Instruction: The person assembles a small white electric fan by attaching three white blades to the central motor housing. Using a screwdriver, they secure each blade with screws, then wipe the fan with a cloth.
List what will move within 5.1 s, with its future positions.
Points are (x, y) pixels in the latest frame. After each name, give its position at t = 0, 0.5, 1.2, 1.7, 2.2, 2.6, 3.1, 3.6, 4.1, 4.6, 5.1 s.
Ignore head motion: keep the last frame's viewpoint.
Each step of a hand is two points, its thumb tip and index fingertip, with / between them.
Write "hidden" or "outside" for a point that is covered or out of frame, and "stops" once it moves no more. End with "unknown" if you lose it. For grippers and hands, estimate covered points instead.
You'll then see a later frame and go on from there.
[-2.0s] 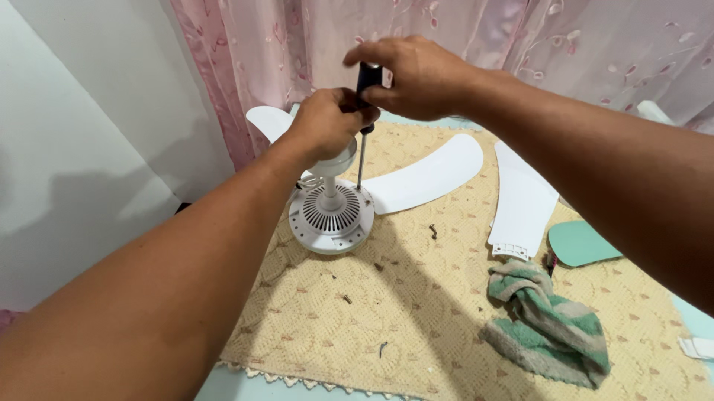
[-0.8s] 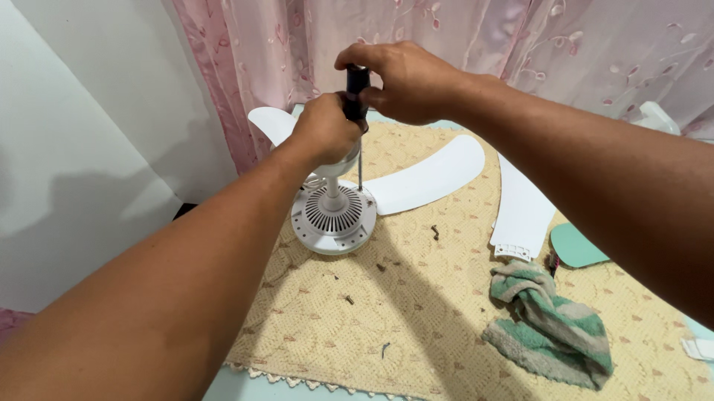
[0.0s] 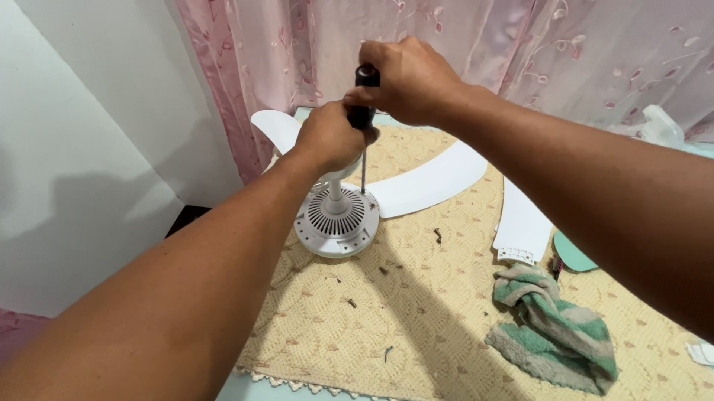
screwdriver with dark blue handle: (365, 128) (365, 128) (367, 129) (364, 128) (363, 129) (365, 131) (362, 131) (362, 130) (363, 148) (426, 138) (456, 227)
left hand: (373, 136)/(355, 127) (368, 136)/(357, 124) (376, 140)/(360, 132) (375, 140)/(358, 130) (370, 137)/(356, 130) (372, 138)/(366, 129) (376, 139)/(359, 135) (372, 141)/(362, 133) (373, 138)/(360, 135) (373, 151)/(363, 119) (436, 222)/(437, 200)
right hand: (350, 97)/(370, 73) (350, 97)/(366, 74) (345, 97)/(376, 78) (346, 98)/(370, 78) (350, 103)/(365, 81) (360, 110)/(357, 80) (360, 111)/(351, 81) (360, 102)/(360, 78) (359, 103)/(364, 82) (441, 88)/(450, 86) (487, 192)/(486, 199)

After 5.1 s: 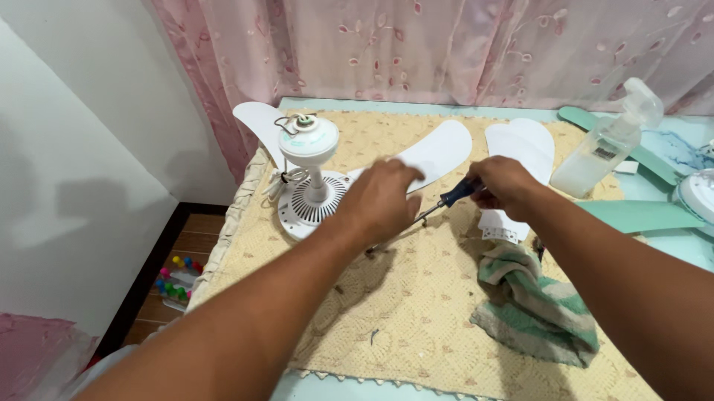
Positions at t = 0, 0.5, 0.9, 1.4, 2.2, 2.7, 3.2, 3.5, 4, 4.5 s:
screwdriver with dark blue handle: (437, 205) (429, 226) (431, 209) stops
green and grey striped cloth: (535, 306) (535, 306) (533, 317) (433, 257) (406, 260) (410, 263) (409, 262) (411, 270) (376, 258) (399, 280)
left hand: (418, 201)/(419, 180) (383, 265)/(394, 250) (385, 266)/(393, 247) (378, 247)/(369, 223) (357, 244)/(358, 227) (360, 251)/(358, 220) (362, 252)/(355, 223) (365, 254)/(358, 222) (345, 172)/(375, 175) (370, 171)/(403, 172)
right hand: (470, 171)/(470, 177) (471, 206)/(474, 192) (488, 278)/(482, 262) (410, 182)/(404, 180) (365, 204)/(350, 178) (383, 216)/(367, 188) (364, 202)/(346, 175) (376, 216)/(361, 189) (379, 189)/(355, 187) (388, 169)/(387, 175)

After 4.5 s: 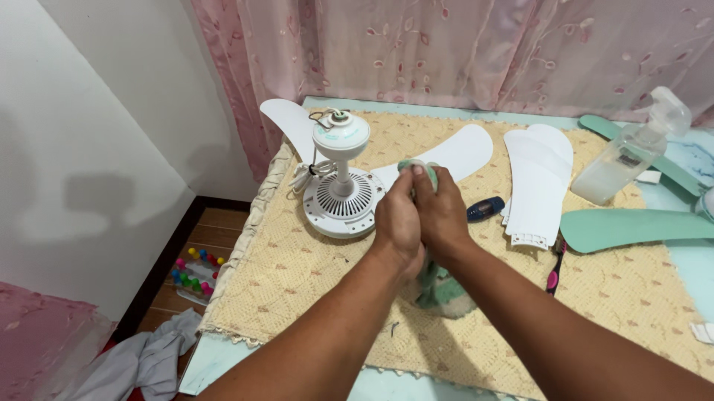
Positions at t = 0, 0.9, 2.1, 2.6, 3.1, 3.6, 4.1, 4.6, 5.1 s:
green and grey striped cloth: (433, 273) (485, 290) (472, 233) (472, 233) (472, 233) (472, 233) (472, 233) (473, 278) (484, 285)
left hand: (402, 169)/(432, 172) (367, 209)/(359, 209) (351, 180)/(338, 170) (350, 177)/(341, 174) (344, 170)/(329, 172) (340, 170)/(325, 173) (340, 168)/(328, 174) (377, 200)/(356, 185) (493, 227)/(477, 216)
right hand: (418, 169)/(414, 175) (445, 268)/(462, 258) (373, 225)/(383, 207) (371, 219)/(375, 208) (374, 203)/(379, 191) (377, 204)/(378, 191) (387, 216)/(388, 197) (441, 237)/(446, 219) (537, 212)/(553, 208)

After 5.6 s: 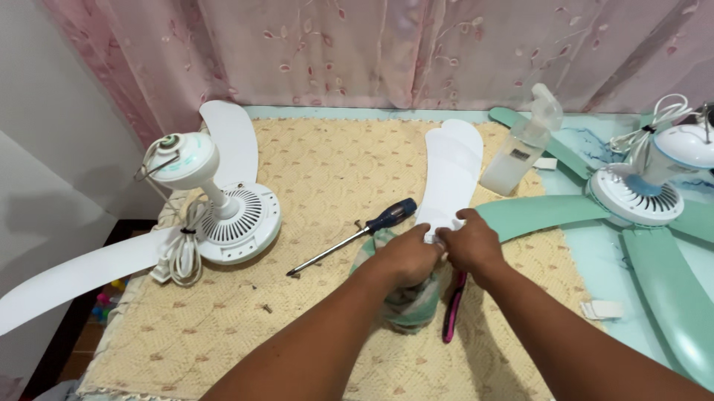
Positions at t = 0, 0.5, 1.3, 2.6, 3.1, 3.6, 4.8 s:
white fan blade: (452, 176) (451, 173) (445, 155) (348, 170) (356, 179) (354, 187) (343, 188)
left hand: (441, 245)/(425, 223) (425, 253)/(419, 233) (417, 185)/(398, 174) (278, 205)/(263, 188) (258, 239)/(269, 217) (259, 237)/(270, 211) (268, 242)/(273, 221)
right hand: (438, 230)/(460, 214) (432, 228)/(431, 232) (435, 182)/(428, 181) (352, 194)/(347, 197) (353, 198)/(350, 198) (347, 210)/(339, 217) (342, 223)/(343, 224)

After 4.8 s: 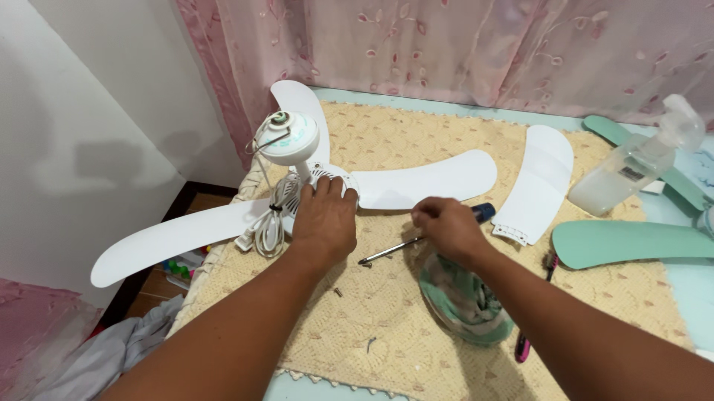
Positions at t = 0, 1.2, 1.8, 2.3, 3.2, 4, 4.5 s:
small metal screw: hidden hidden hidden (397, 206) (349, 189) stops
left hand: (341, 224)/(346, 204) (404, 260)/(417, 233) (411, 261)/(412, 244) (345, 222)/(346, 189) (343, 217)/(346, 192) stops
right hand: (416, 216)/(415, 216) (424, 232)/(427, 225) (425, 235)/(429, 227) (400, 207)/(396, 207) (360, 188)/(358, 193) (358, 189)/(359, 188) (355, 190)/(362, 189)

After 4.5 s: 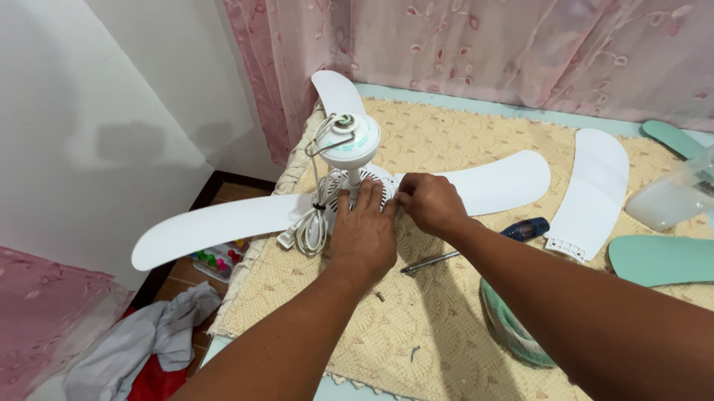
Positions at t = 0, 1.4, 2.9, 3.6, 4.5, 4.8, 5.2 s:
screwdriver with dark blue handle: (462, 253) (462, 253) (509, 248) (554, 240) (525, 202) (512, 200) (505, 192)
small metal screw: hidden hidden (484, 230) hidden (412, 180) (402, 179) (395, 174)
left hand: (388, 225)/(390, 197) (386, 226)/(389, 202) (457, 262)/(459, 256) (460, 241)/(460, 237) (399, 177)/(404, 178) (388, 171)/(394, 175) (382, 166)/(391, 173)
right hand: (398, 196)/(405, 195) (399, 198)/(399, 194) (522, 255)/(528, 233) (564, 246)/(565, 235) (559, 223)/(545, 211) (544, 216)/(534, 206) (541, 209)/(537, 193)

